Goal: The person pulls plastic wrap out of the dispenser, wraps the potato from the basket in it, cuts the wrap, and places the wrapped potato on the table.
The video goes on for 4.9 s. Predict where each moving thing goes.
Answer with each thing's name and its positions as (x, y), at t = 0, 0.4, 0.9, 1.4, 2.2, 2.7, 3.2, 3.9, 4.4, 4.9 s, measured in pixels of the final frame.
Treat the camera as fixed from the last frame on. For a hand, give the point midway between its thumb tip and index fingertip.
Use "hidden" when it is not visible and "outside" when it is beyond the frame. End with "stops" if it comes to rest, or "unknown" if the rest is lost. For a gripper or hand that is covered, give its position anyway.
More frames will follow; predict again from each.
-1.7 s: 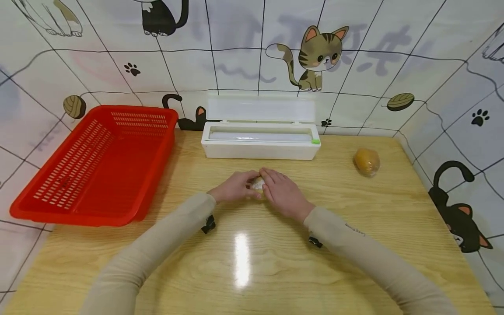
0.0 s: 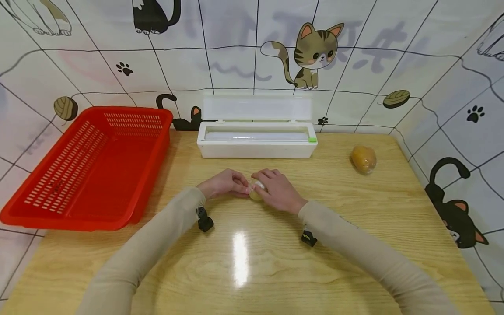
plastic-wrapped pale yellow potato: (257, 191) (257, 190) (265, 186) (272, 185) (274, 186) (276, 190) (265, 185) stops
left hand: (252, 190) (254, 185) (263, 186) (269, 185) (273, 183) (279, 182) unknown
right hand: (255, 181) (258, 175) (265, 168) (273, 182) (277, 176) (280, 184) (269, 187) stops

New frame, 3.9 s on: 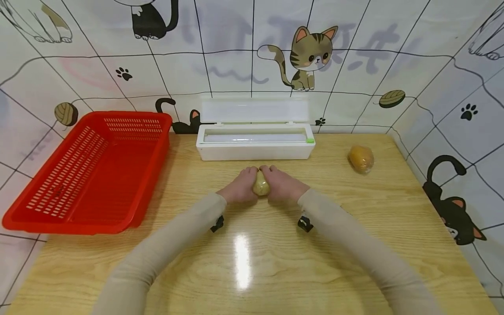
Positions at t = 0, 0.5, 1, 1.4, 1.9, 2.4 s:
plastic-wrapped pale yellow potato: (261, 184) (263, 184) (263, 183) (261, 186) (263, 185) (303, 167)
left hand: (260, 185) (263, 188) (265, 180) (265, 181) (263, 178) (262, 176)
right hand: (269, 183) (270, 189) (267, 186) (266, 190) (266, 190) (302, 168)

